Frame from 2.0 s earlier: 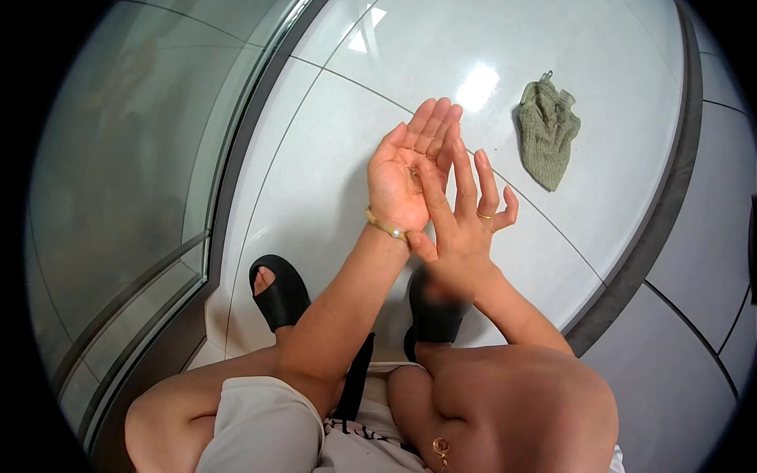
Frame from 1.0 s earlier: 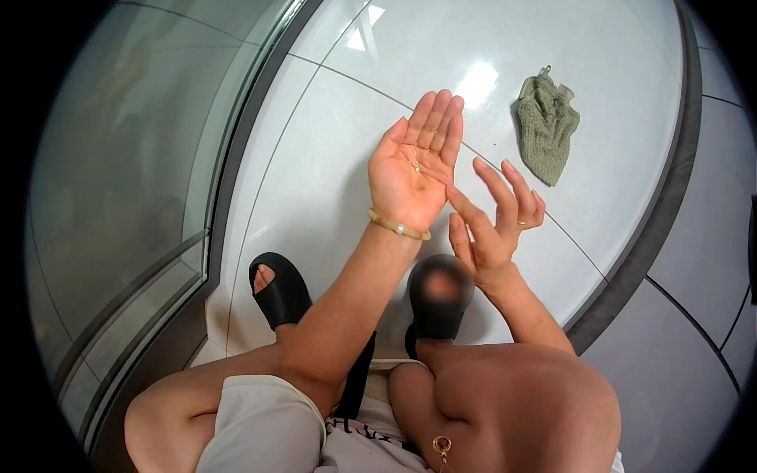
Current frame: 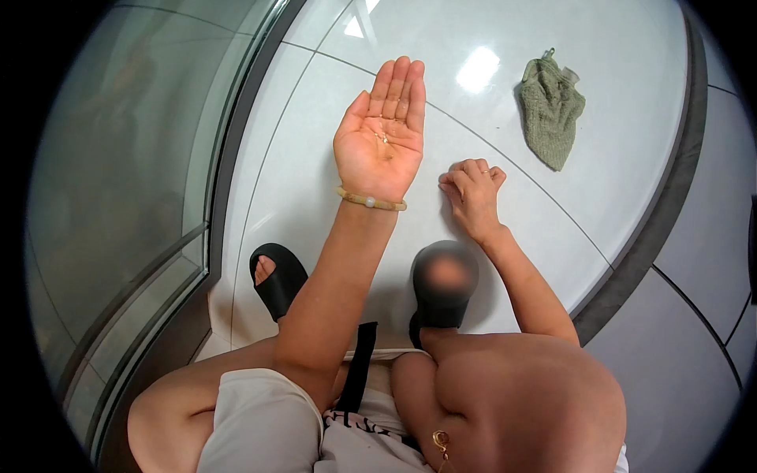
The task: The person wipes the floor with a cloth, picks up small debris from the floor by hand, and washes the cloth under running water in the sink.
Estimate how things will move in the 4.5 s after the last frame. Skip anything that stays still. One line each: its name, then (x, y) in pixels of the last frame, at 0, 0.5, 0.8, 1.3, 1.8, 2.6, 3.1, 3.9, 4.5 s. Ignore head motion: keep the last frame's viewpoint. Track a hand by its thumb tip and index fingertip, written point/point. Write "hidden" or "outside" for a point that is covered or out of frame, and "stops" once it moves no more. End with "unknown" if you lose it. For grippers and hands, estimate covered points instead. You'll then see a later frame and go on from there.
green cloth: (550, 110) (550, 110) (550, 110) (550, 110) (550, 110) (451, 141) (619, 156) (561, 193) (610, 212)
small bits of debris: (421, 157) (424, 160) (432, 163) (441, 169) (388, 143) (330, 144) (343, 163) (340, 144) (411, 149)
right hand: (445, 187)/(448, 182) (455, 177)/(462, 173) (454, 183)/(463, 176) (467, 184)/(462, 164) (496, 146)/(520, 116) (447, 183)/(449, 142) (590, 156)/(615, 154) (521, 219)/(540, 193) (567, 206)/(594, 203)

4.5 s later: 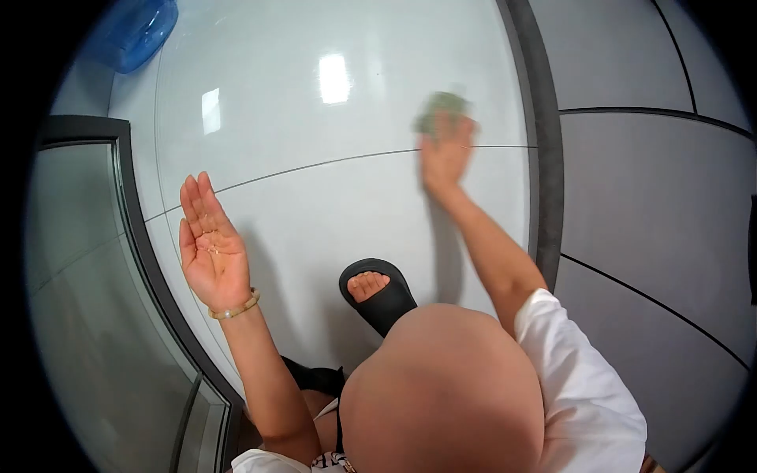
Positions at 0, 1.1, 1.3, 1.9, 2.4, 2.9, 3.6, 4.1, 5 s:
green cloth: (444, 115) (259, 211) (188, 256) (163, 288) (324, 362) (238, 314) (259, 337) (295, 356) (259, 343)
small bits of debris: (214, 251) (166, 303) (171, 365) (206, 412) (251, 403) (216, 387) (252, 397) (242, 411) (261, 413)
left hand: (185, 223)/(182, 184) (135, 289)/(117, 263) (137, 362)/(112, 341) (187, 421)/(161, 409) (217, 400)/(194, 385) (192, 388)/(170, 373) (224, 403)/(204, 384) (216, 415)/(193, 401) (234, 413)/(214, 399)
right hand: (424, 142)/(443, 116) (285, 231)/(264, 200) (213, 255)/(187, 240) (203, 271)/(176, 272) (344, 343)/(327, 359) (270, 299)/(250, 302) (274, 325)/(258, 327) (315, 346)/(308, 346) (282, 339)/(266, 339)

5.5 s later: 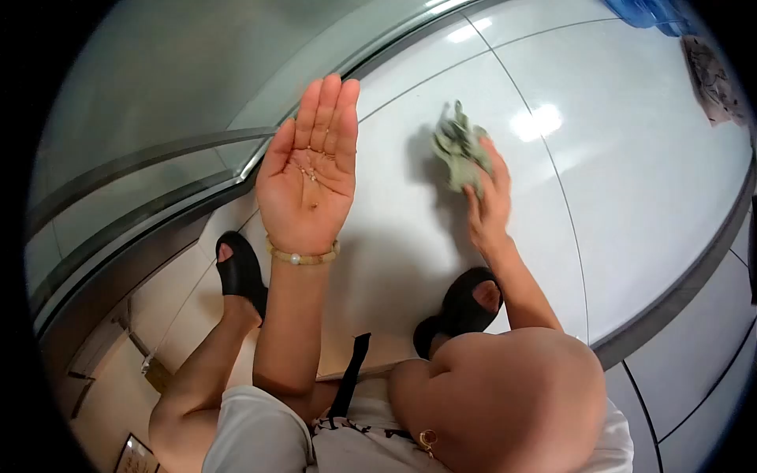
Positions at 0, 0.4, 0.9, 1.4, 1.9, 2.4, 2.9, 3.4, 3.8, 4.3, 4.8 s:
green cloth: (459, 150) (490, 151) (414, 120) (488, 200) (559, 217) (475, 212) (576, 298) (586, 253) (459, 166) (541, 293) (547, 291)
small bits of debris: (309, 175) (314, 177) (320, 180) (317, 186) (314, 191) (351, 188) (365, 180) (386, 177) (405, 175) (378, 162) (448, 166)
right hand: (470, 180)/(472, 160) (472, 175)/(486, 141) (407, 150)/(395, 125) (490, 226)/(485, 215) (551, 234)/(559, 216) (473, 235)/(474, 222) (575, 296)/(583, 293) (573, 248)/(589, 254) (447, 171)/(462, 157) (537, 281)/(549, 286) (534, 281)/(552, 288)

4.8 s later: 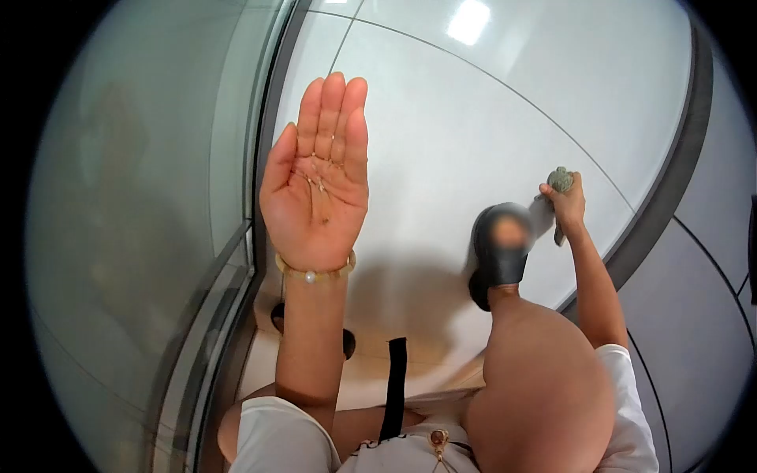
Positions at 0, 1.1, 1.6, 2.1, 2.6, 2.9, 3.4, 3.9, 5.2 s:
green cloth: (559, 186) (580, 193) (674, 388) hidden hidden hidden hidden hidden hidden
small bits of debris: (317, 186) (733, 195) hidden hidden hidden hidden hidden hidden hidden
left hand: (289, 129)/(315, 77) (725, 144)/(733, 140) unknown
right hand: (540, 184)/(563, 179) (582, 181)/(574, 182) (695, 375)/(687, 361) unknown

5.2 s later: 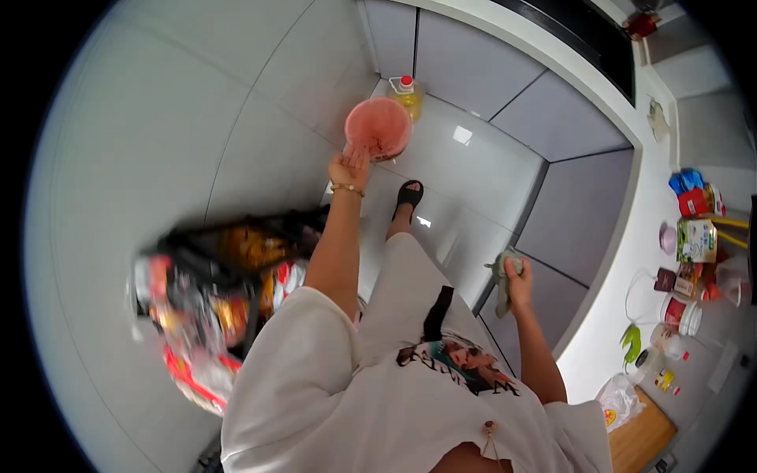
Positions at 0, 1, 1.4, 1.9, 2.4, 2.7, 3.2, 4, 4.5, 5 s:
green cloth: (506, 274) (363, 125) (382, 128) (384, 130) (386, 124) (382, 122) (414, 109) (405, 136) (382, 146) (376, 149)
pink lined trash bin: (378, 129) (378, 129) (378, 129) (378, 129) (378, 129) (378, 129) (378, 129) (378, 129) (377, 135) (416, 140)
left hand: (339, 156)/(351, 146) (341, 108)/(361, 107) (339, 118)/(357, 126) (336, 126)/(353, 135) (360, 99)/(377, 104) (371, 99)/(379, 102) (390, 77)/(403, 81) (365, 147)/(352, 160) (377, 155)/(358, 157) (397, 166)/(381, 164)
right hand: (507, 259)/(509, 261) (364, 99)/(363, 104) (376, 111)/(376, 114) (383, 109)/(380, 113) (389, 94)/(381, 107) (388, 83)/(377, 101) (428, 73)/(417, 88) (406, 124)/(406, 124) (381, 134)/(381, 135) (377, 138)/(378, 138)

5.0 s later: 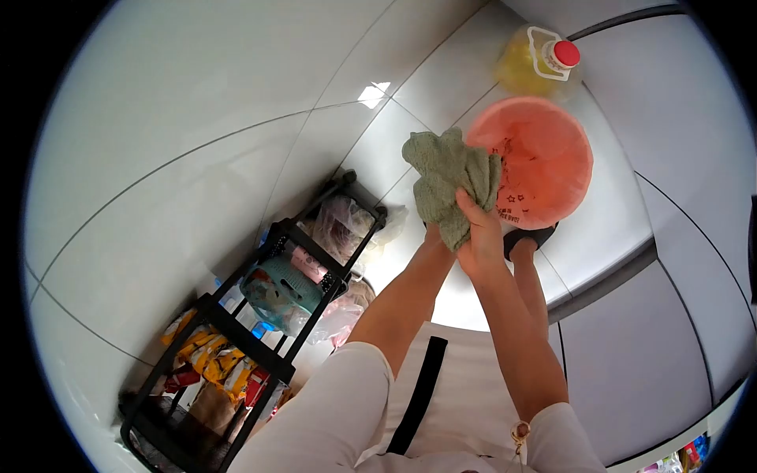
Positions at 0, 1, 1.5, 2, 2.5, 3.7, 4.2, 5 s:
green cloth: (451, 181) (486, 200) (501, 216) (522, 242) (707, 360) hidden hidden hidden
pink lined trash bin: (529, 162) (532, 160) (475, 151) (443, 133) (452, 133) stops
left hand: (477, 201)/(450, 178) (485, 195)/(479, 176) (429, 185)/(423, 178) (421, 175)/(396, 175) (620, 378)/(619, 347) unknown
right hand: (463, 191)/(465, 174) (500, 210)/(500, 191) (524, 227)/(522, 211) (565, 273)/(558, 250) unknown

